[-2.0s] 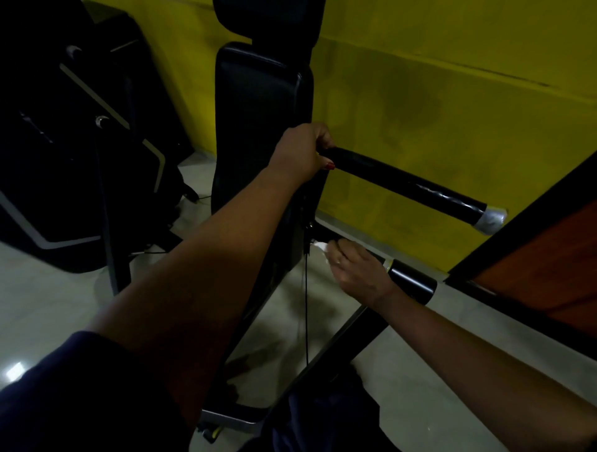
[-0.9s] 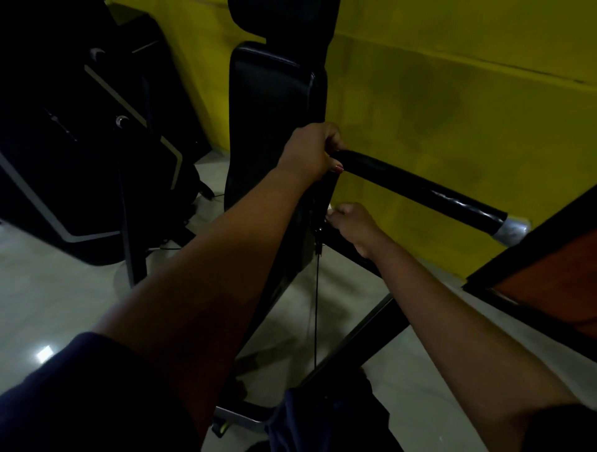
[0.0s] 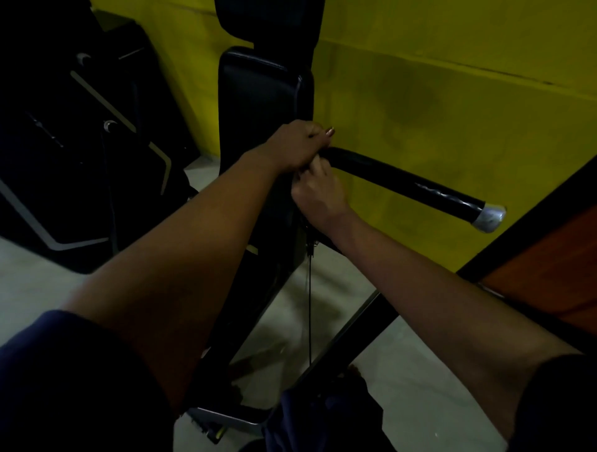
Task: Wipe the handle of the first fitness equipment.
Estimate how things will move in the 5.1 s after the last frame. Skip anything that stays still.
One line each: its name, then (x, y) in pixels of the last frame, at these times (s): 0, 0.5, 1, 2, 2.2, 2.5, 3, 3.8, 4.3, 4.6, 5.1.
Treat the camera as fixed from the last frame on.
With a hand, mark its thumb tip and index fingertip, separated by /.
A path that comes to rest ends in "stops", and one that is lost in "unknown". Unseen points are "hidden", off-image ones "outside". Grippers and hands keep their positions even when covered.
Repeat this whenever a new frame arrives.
white cleaning wipe: (322, 185) (336, 187) (325, 221) (361, 261) (339, 230) (374, 252) (363, 244) (339, 236) (318, 220) (315, 243) (352, 241)
left hand: (331, 131)/(328, 149) (324, 157)/(326, 152) (321, 161)/(326, 148) (327, 227)/(298, 198) (319, 226)/(301, 208) (319, 226)/(300, 208) (317, 226)/(298, 206) (321, 228)/(300, 212) (319, 230)/(298, 210) (317, 229)/(294, 202) (318, 230)/(297, 210)
right hand: (303, 193)/(305, 198) (342, 184)/(343, 179) (333, 222)/(326, 220) (369, 257)/(358, 252) (343, 233)/(336, 231) (371, 260)/(371, 269) (358, 249)/(354, 254) (347, 236)/(345, 237) (311, 232)/(306, 232) (329, 242)/(318, 242) (361, 244)/(350, 238)

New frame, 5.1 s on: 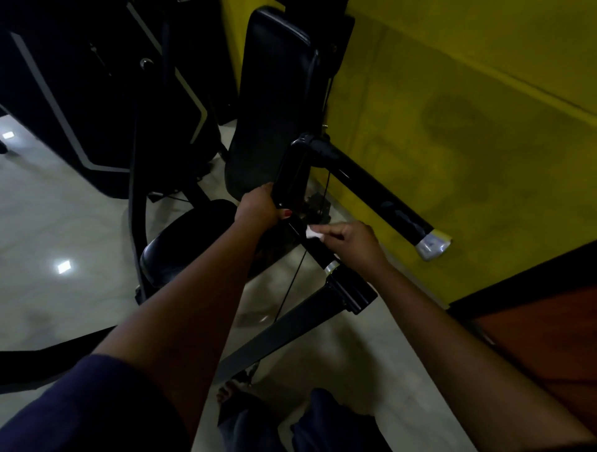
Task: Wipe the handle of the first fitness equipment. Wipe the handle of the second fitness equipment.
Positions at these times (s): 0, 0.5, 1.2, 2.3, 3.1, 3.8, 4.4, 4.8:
white cleaning wipe: (313, 233) (289, 232) (279, 214) (330, 248) (312, 233) outside outside outside
left hand: (287, 212)/(276, 188) (286, 212)/(276, 192) (270, 203)/(276, 188) (278, 194)/(277, 196) (296, 229)/(269, 217) outside outside outside
right hand: (322, 238)/(313, 229) (296, 239)/(291, 234) (287, 227)/(284, 222) (335, 251)/(326, 246) (321, 236)/(315, 228) (45, 443)/outside outside outside

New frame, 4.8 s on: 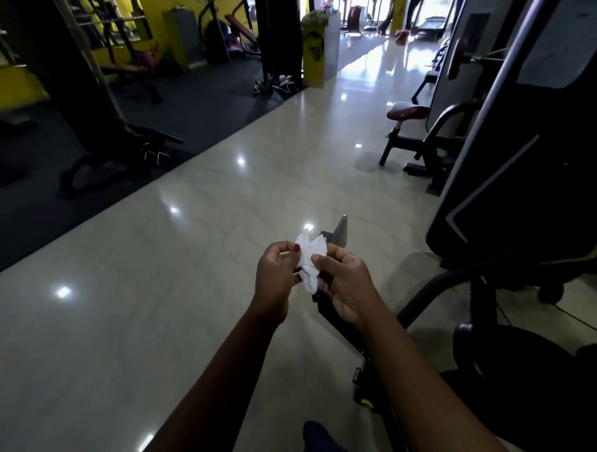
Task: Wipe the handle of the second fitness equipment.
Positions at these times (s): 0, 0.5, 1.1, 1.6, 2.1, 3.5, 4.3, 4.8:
white cleaning wipe: (310, 260) (257, 188) (278, 138) (351, 101) (431, 111) outside outside outside
left hand: (296, 249)/(300, 250) (243, 177)/(248, 178) (276, 123)/(281, 127) (349, 98)/(358, 90) (434, 102)/(441, 103) outside outside outside
right hand: (313, 259)/(310, 249) (260, 181)/(261, 180) (284, 130)/(281, 132) (357, 101)/(361, 92) (435, 110)/(449, 107) outside outside outside

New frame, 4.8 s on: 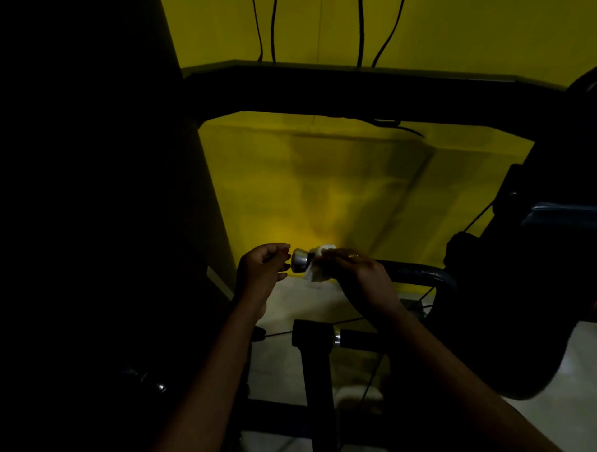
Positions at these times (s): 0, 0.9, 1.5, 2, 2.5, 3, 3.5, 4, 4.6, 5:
white cleaning wipe: (319, 263) (318, 259) (303, 247) (321, 247) (310, 251) (298, 256) (301, 254) (303, 252) (329, 260) (343, 258)
left hand: (285, 251)/(288, 246) (307, 245)/(313, 236) (273, 251)/(279, 245) (262, 238)/(264, 230) (278, 247)/(282, 245) (289, 256)/(293, 247) (301, 268)/(290, 253) (302, 267)/(299, 246) (299, 258)/(296, 244) (300, 265)/(301, 251)
right hand: (331, 271)/(316, 262) (333, 253)/(323, 255) (292, 277)/(289, 271) (293, 266)/(300, 271) (292, 263)/(294, 257) (318, 268)/(304, 258) unknown

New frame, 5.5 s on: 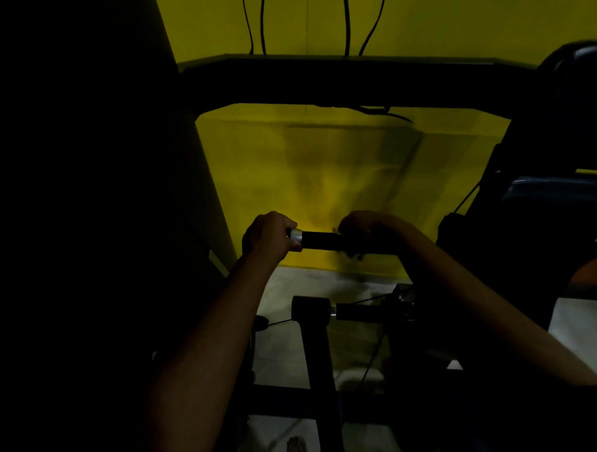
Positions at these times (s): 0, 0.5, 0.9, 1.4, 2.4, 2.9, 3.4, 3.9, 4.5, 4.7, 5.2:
white cleaning wipe: (351, 232) (368, 230) (333, 224) (338, 226) (389, 260) (374, 231) (401, 252) hidden hidden hidden hidden
left hand: (298, 245)/(295, 224) (296, 242)/(307, 238) (294, 236)/(306, 237) (317, 246)/(317, 236) (319, 247)/(332, 233) (318, 246)/(332, 233) (317, 249)/(327, 230) (314, 244)/(318, 224) (330, 263)/(315, 216) (332, 270)/(313, 211) (328, 273)/(315, 215)
right hand: (343, 246)/(348, 246) (373, 250)/(362, 235) (335, 253)/(322, 233) (348, 255)/(335, 232) (384, 260)/(393, 256) (367, 249)/(367, 244) (391, 259)/(401, 252) (343, 241)/(332, 234) (316, 228)/(319, 224) (384, 234)/(379, 229) (323, 234)/(328, 238)

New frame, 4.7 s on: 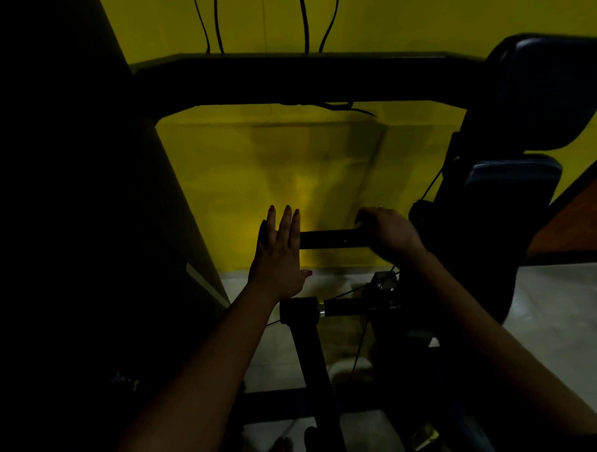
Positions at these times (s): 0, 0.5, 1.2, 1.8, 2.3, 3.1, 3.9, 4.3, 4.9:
white cleaning wipe: hidden hidden (359, 226) (406, 233) (425, 230) (394, 223) (417, 291) (422, 282) (413, 247)
left hand: (317, 269)/(292, 212) (313, 272)/(294, 215) (324, 243)/(317, 230) (371, 238)/(366, 226) (370, 237)/(366, 227) (370, 238)/(366, 218) (370, 239)/(366, 222) stops
right hand: (363, 228)/(358, 223) (305, 234)/(310, 237) (380, 247)/(367, 224) (406, 256)/(411, 232) (419, 242)/(426, 225) (397, 225)/(391, 230) (412, 294)/(403, 290) (424, 277)/(417, 272) (413, 259)/(417, 249)

